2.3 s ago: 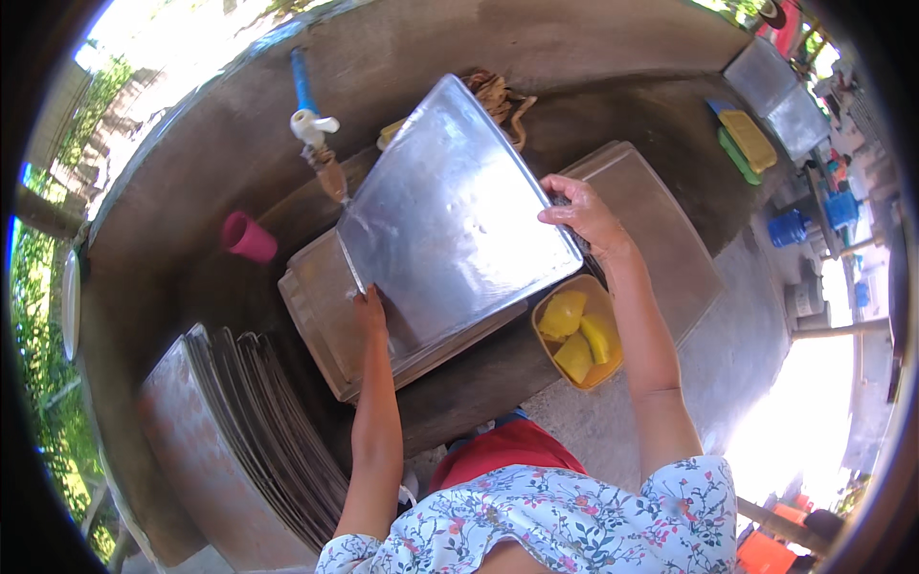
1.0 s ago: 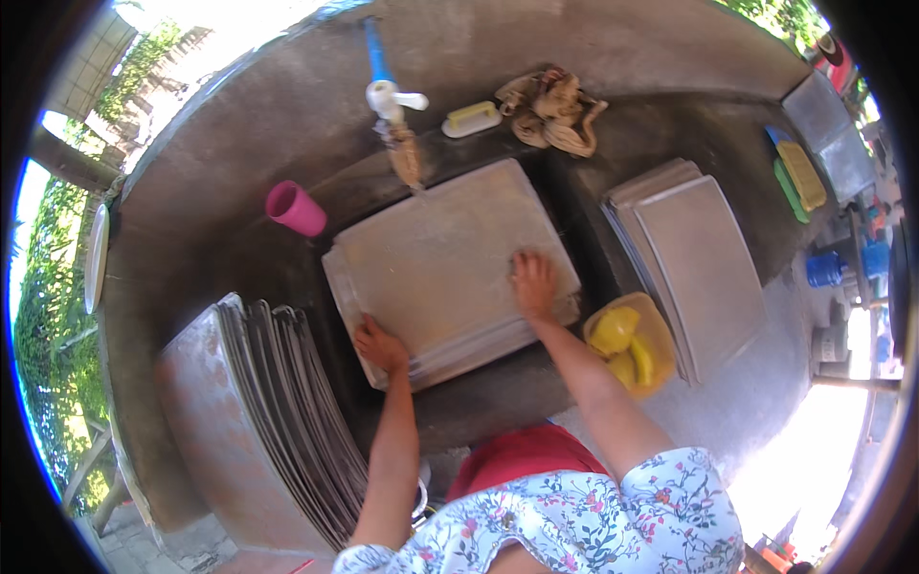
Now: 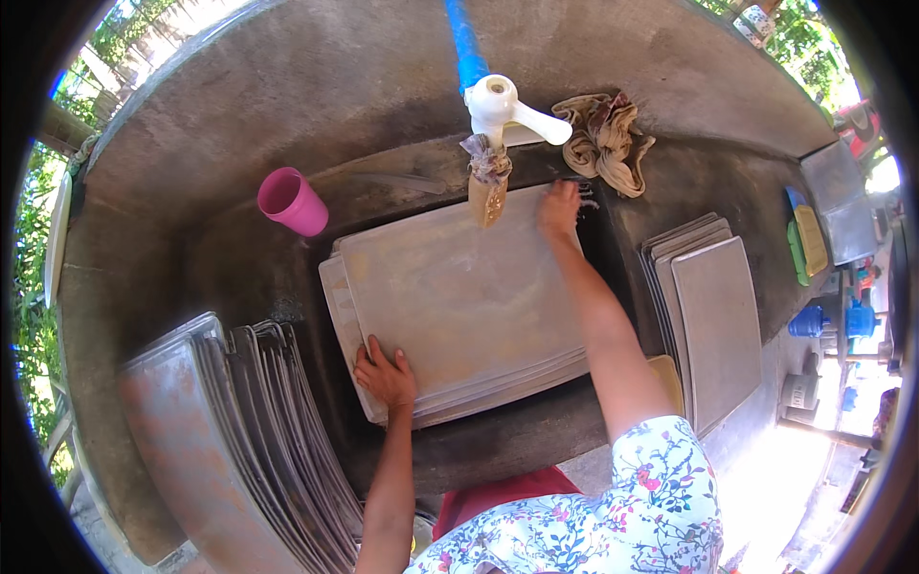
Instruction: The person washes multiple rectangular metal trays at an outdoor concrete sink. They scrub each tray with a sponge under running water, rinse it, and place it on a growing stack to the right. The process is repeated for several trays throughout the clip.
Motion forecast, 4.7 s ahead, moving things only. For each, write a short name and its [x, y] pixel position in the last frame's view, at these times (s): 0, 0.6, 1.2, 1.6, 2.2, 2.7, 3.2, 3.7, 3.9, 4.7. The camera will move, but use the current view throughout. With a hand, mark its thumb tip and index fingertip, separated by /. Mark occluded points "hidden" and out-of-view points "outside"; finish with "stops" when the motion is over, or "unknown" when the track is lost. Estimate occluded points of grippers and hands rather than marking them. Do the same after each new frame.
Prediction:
steel wool scrubber: [566, 191] [400, 266] [397, 298] [390, 339] [427, 319] [520, 283] [584, 260] [591, 298] [541, 197] [541, 328]
left hand: [397, 350]/[370, 337] [402, 352]/[371, 338] [404, 351]/[370, 338] [394, 350]/[360, 340] [374, 330]/[362, 306] [373, 338]/[361, 317] [372, 344]/[359, 326] [371, 346]/[356, 328] [370, 347]/[354, 329] [372, 340]/[361, 317]
right hand: [546, 206]/[553, 191] [409, 281]/[402, 266] [402, 294]/[389, 277] [406, 343]/[392, 329] [424, 337]/[419, 334] [501, 291]/[504, 281] [573, 261]/[579, 245] [579, 299]/[589, 281] [526, 202]/[533, 188] [520, 321]/[531, 308]

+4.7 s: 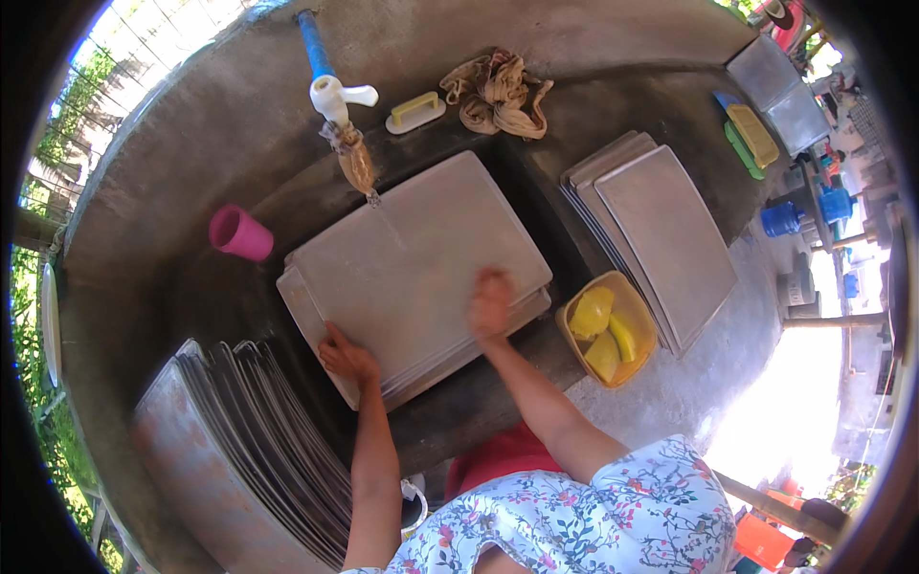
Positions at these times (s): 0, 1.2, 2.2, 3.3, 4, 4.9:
rectangular metal tray: [416, 263] [437, 259] [536, 190] [660, 241] stops
steel wool scrubber: [491, 284] [550, 214] [684, 195] [498, 250] [445, 216] [412, 244]
left hand: [341, 339]/[325, 320] [358, 331]/[346, 334] [405, 270]/[396, 287] [429, 281]/[412, 267] [343, 360]/[319, 357] [357, 346]/[327, 343]
right hand: [469, 283]/[476, 269] [542, 209]/[546, 202] [675, 217]/[673, 197] [512, 262]/[517, 241] [425, 219]/[425, 206] [387, 266]/[382, 254]

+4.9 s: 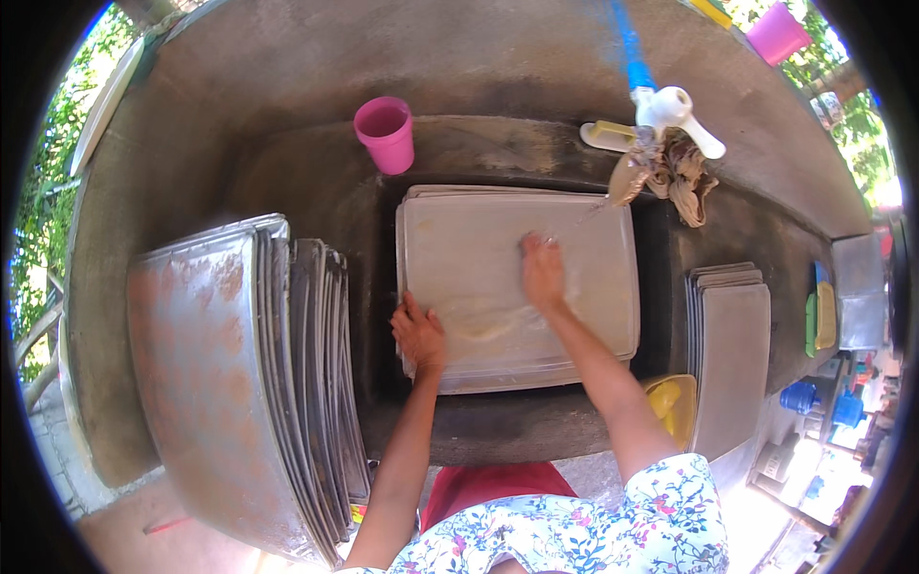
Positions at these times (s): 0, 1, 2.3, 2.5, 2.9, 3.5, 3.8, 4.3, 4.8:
rectangular metal tray: [517, 284] [517, 277] [524, 285] [520, 281] [518, 283] [524, 277] [522, 277] [522, 289] [540, 303]
steel wool scrubber: [536, 247] [504, 279] [492, 242] [593, 305] [596, 208] [610, 330] [604, 288] [636, 293] [643, 327]
left hand: [432, 311]/[405, 293] [410, 288]/[406, 287] [406, 297]/[397, 284] [405, 298]/[396, 284] [406, 298]/[396, 283] [404, 289]/[393, 287] [399, 287]/[388, 290] [425, 303]/[417, 298] [384, 315]/[385, 295]
right hand: [502, 252]/[502, 238] [481, 303]/[476, 296] [497, 247]/[506, 227] [568, 310]/[580, 294] [578, 215]/[583, 207] [599, 335]/[613, 320] [579, 295]/[587, 282] [627, 293]/[637, 285] [632, 315]/[633, 295]

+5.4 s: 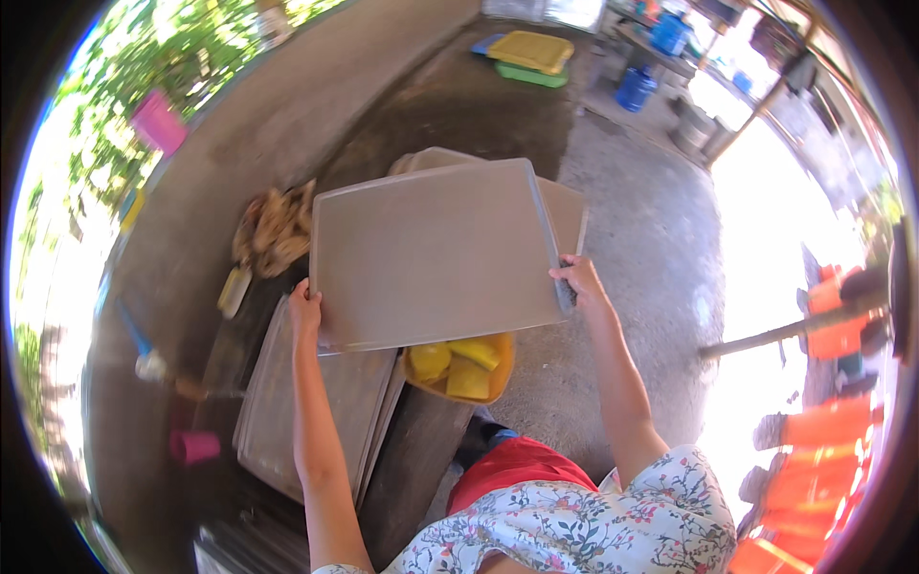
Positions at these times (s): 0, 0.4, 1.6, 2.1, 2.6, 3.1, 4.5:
rectangular metal tray: [435, 253] [494, 239] [453, 242] stops
steel wool scrubber: [567, 287] [569, 305] [347, 356] [317, 324] [297, 330] [296, 391] [316, 476]
left hand: [317, 295]/[313, 284] [392, 240]/[380, 220] [311, 468]/[294, 469] [313, 485]/[299, 484] [315, 484]/[301, 483] [320, 486]/[304, 480] [295, 468]/[288, 469]
right hand: [547, 274]/[548, 259] [561, 294]/[573, 285] [342, 347]/[334, 336] [306, 345]/[302, 330] [294, 359]/[285, 333] [298, 415]/[288, 410] [339, 476]/[335, 481]

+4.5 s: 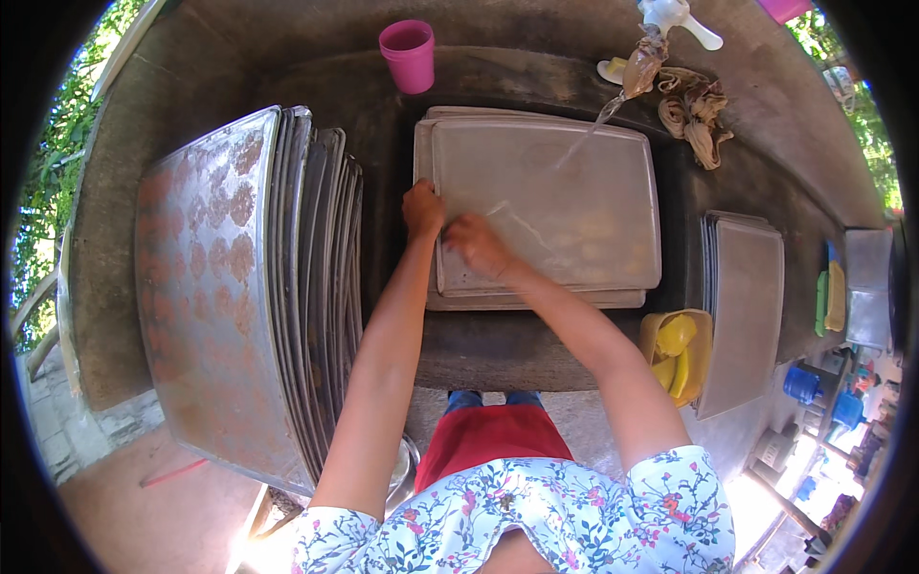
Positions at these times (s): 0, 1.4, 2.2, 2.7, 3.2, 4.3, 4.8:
steel wool scrubber: [455, 234] [522, 211] [516, 198] [568, 282] [628, 279] [589, 270] [654, 254]
left hand: [440, 198]/[431, 189] [429, 201]/[422, 187] [428, 201]/[421, 188] [435, 237]/[424, 236] [437, 233]/[425, 233] [431, 227]/[421, 228] [467, 208]/[464, 198]
right hand: [472, 264]/[462, 261] [528, 223]/[533, 205] [511, 203]/[523, 192] [583, 281]/[585, 276] [601, 275]/[605, 276] [567, 265]/[576, 262] [647, 243]/[657, 239]

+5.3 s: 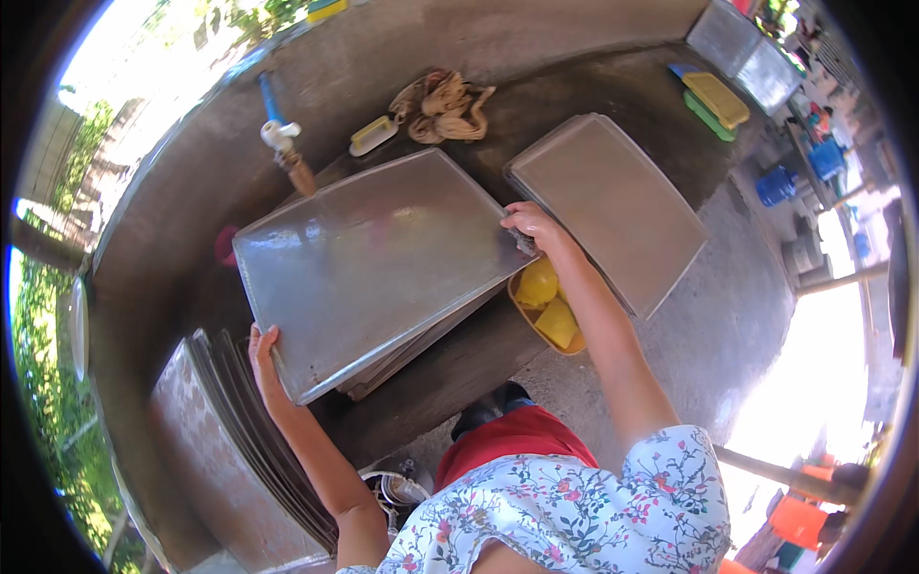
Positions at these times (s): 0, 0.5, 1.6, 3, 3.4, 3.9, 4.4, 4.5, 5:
rectangular metal tray: [381, 265] [593, 204] stops
steel wool scrubber: [523, 237] [661, 304] [426, 217] [347, 254] [378, 264] [354, 284] [363, 363] [387, 357] [449, 268]
left hand: [278, 326]/[276, 317] [484, 186]/[477, 169] [337, 345]/[323, 339] [354, 340]/[332, 334] [347, 340]/[326, 334] [332, 327]/[328, 325] [328, 324]/[319, 312] stops
right hand: [504, 225]/[506, 213] [663, 285]/[669, 277] [411, 236]/[412, 223] [342, 278]/[334, 263] [367, 288]/[358, 273] [360, 306]/[355, 296] [381, 355]/[373, 358] [391, 357]/[384, 359] [441, 286]/[433, 270]

